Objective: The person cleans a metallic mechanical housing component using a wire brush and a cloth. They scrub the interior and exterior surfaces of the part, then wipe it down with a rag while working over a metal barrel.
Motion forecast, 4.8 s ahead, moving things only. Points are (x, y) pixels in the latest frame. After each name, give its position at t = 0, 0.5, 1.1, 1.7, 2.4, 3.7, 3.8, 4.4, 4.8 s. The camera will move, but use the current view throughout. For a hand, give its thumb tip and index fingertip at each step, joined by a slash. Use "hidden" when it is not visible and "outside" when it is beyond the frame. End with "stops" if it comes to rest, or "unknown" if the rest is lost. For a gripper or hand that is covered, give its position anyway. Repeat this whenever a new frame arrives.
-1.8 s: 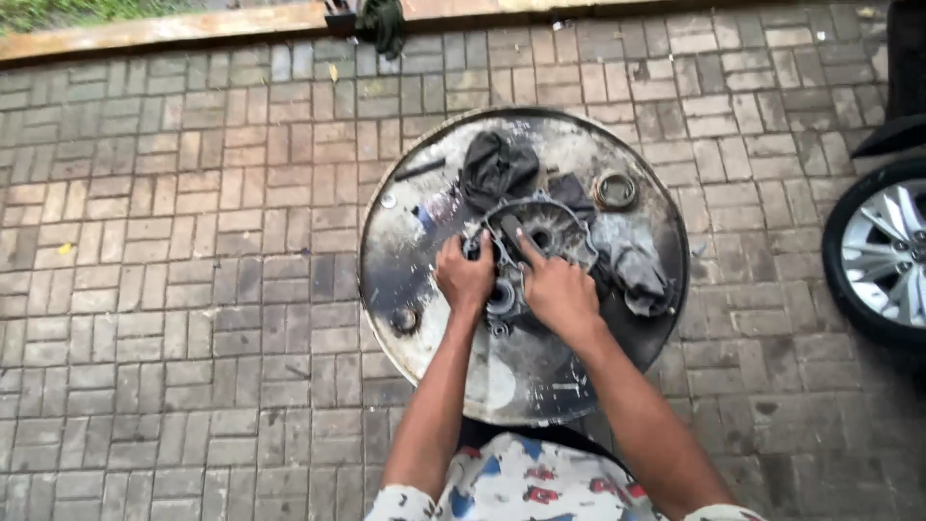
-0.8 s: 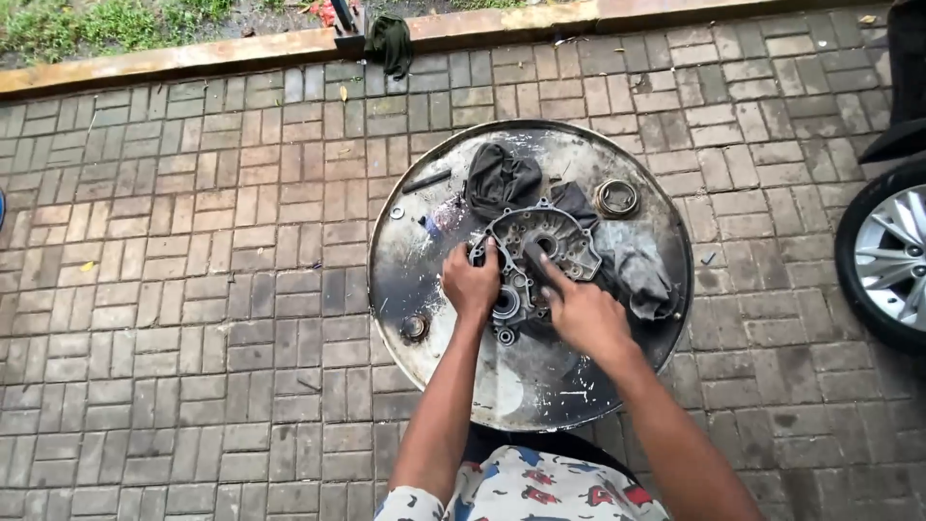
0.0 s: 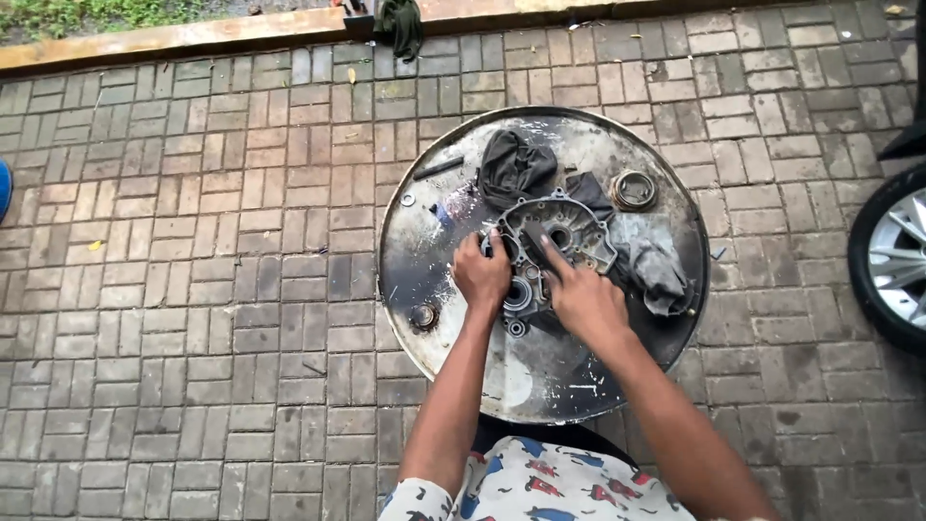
black wire brush: (550, 256) (534, 234) (533, 239) (547, 256) (545, 247) (542, 259) (551, 258) (539, 238) (534, 245)
right hand: (547, 277)/(542, 247) (526, 251)/(522, 222) (533, 257)/(524, 223) (544, 274)/(535, 241) (543, 267)/(533, 236) (540, 269)/(532, 238) (548, 281)/(542, 249) (533, 256)/(529, 229) (543, 269)/(524, 236)

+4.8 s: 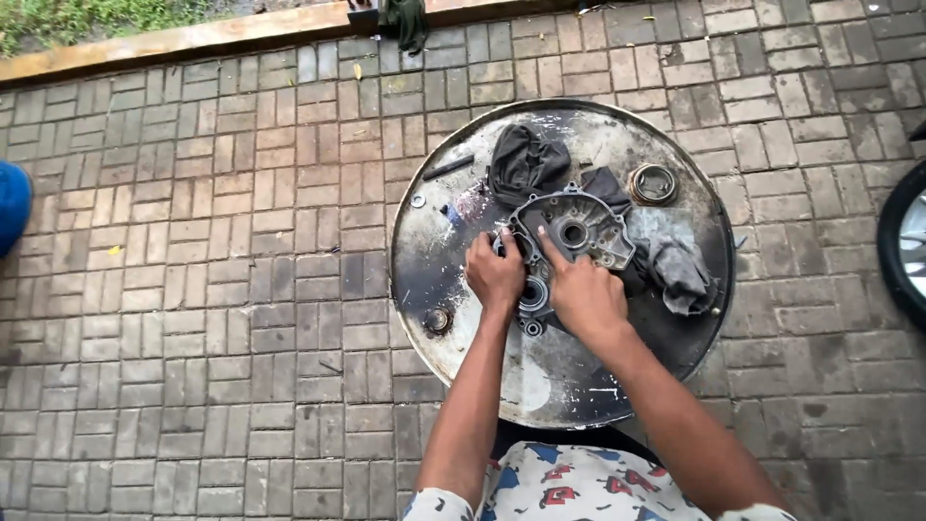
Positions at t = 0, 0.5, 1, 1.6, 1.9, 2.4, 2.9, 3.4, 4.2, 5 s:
black wire brush: (550, 247) (565, 251) (573, 247) (556, 236) (554, 234) (559, 235) (556, 246) (562, 258) (562, 246) (556, 238)
right hand: (560, 273)/(539, 239) (565, 273)/(557, 239) (576, 266)/(564, 230) (553, 265)/(554, 222) (549, 257)/(554, 221) (549, 255)/(553, 220) (548, 265)/(550, 231) (556, 278)/(555, 243) (549, 264)/(555, 227) (546, 254)/(549, 219)

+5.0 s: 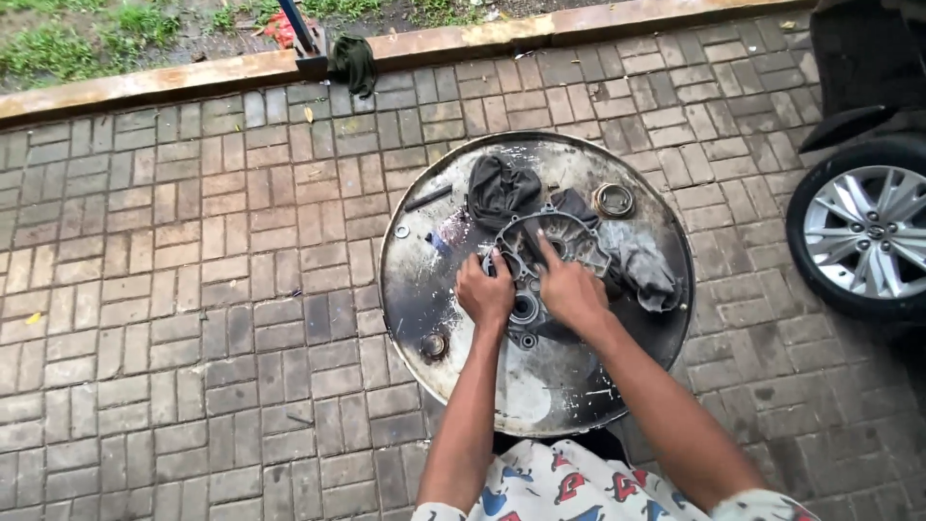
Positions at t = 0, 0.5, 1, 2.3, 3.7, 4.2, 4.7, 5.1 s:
black wire brush: (544, 255) (549, 265) (561, 292) (585, 312) (574, 303) (579, 266) (553, 259) (556, 271)
right hand: (537, 270)/(535, 238) (551, 277)/(547, 248) (560, 309)/(557, 274) (574, 324)/(580, 285) (567, 321)/(569, 288) (573, 285)/(569, 259) (550, 280)/(544, 246) (554, 291)/(546, 261)

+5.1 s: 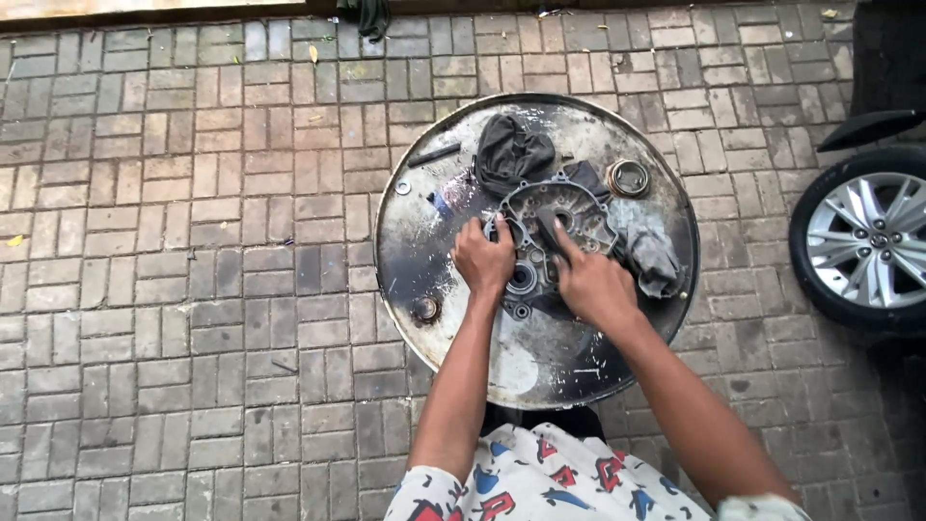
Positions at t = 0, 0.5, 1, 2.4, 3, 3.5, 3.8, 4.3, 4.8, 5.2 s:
black wire brush: (558, 243) (551, 224) (548, 220) (549, 217) (562, 245) (555, 226) (561, 242) (555, 223) (562, 243) (562, 244)
right hand: (555, 264)/(550, 232) (540, 239)/(541, 208) (539, 233)/(543, 204) (540, 235)/(543, 205) (559, 270)/(558, 238) (551, 243)/(549, 213) (556, 257)/(548, 227) (542, 243)/(540, 210) (557, 270)/(550, 234) (554, 266)/(548, 227)

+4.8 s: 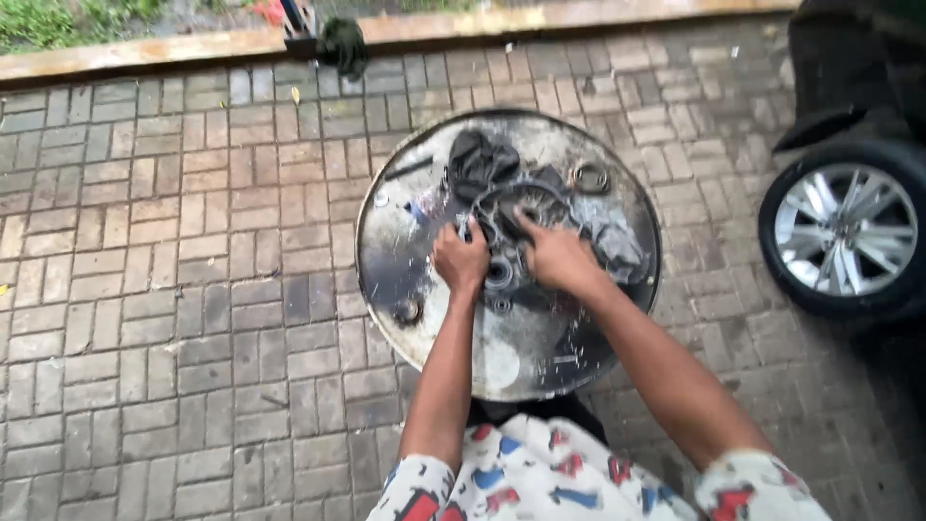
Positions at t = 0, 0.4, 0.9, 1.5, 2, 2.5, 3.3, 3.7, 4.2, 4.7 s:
black wire brush: (528, 234) (528, 234) (538, 242) (544, 257) (574, 237) (573, 182) (600, 216) (620, 211) (603, 205) (603, 207)
left hand: (469, 221)/(465, 231) (468, 218)/(464, 229) (473, 221)/(465, 234) (470, 223)/(461, 235) (470, 225)/(462, 237) (472, 219)/(464, 234) (514, 217)/(507, 207) (536, 216)/(527, 201) (525, 208)/(523, 206) (516, 210)/(512, 209)
right hand: (525, 259)/(517, 228) (522, 254)/(515, 221) (533, 262)/(528, 234) (544, 296)/(545, 249) (588, 260)/(584, 235) (582, 205)/(575, 189) (616, 237)/(616, 224) (637, 235)/(638, 223) (613, 228)/(617, 214) (616, 233)/(619, 220)

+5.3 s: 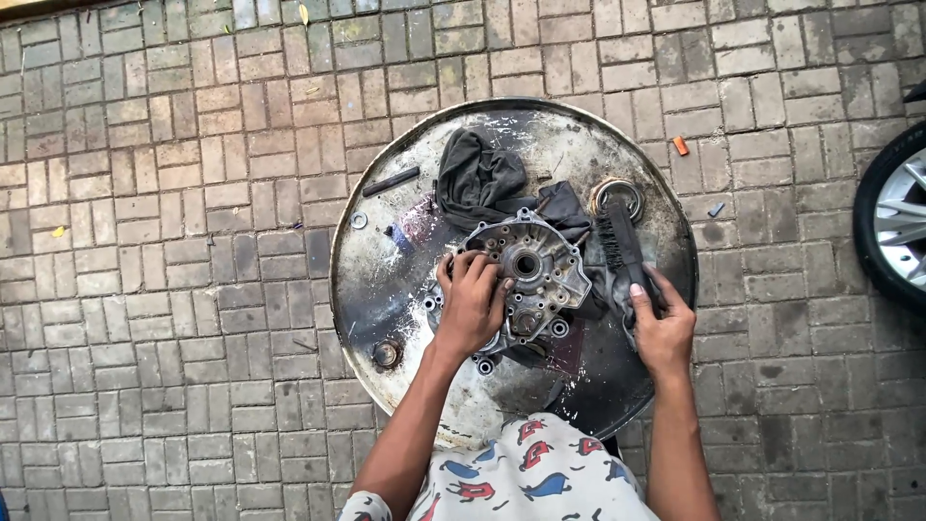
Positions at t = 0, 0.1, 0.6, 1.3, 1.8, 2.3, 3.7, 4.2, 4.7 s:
left hand: (511, 282)/(503, 278) (510, 281)/(504, 280) (508, 265)/(505, 264) (509, 270)/(507, 268) (513, 274)/(510, 273) (509, 274)/(505, 274) (430, 257)/(437, 257) (373, 260)/(375, 257) (294, 272)/(298, 269)
right hand: (638, 288)/(646, 267) (625, 296)/(637, 268) (519, 281)/(521, 266) (524, 285)/(527, 282) (538, 292)/(534, 286) (548, 289)/(549, 285) stops

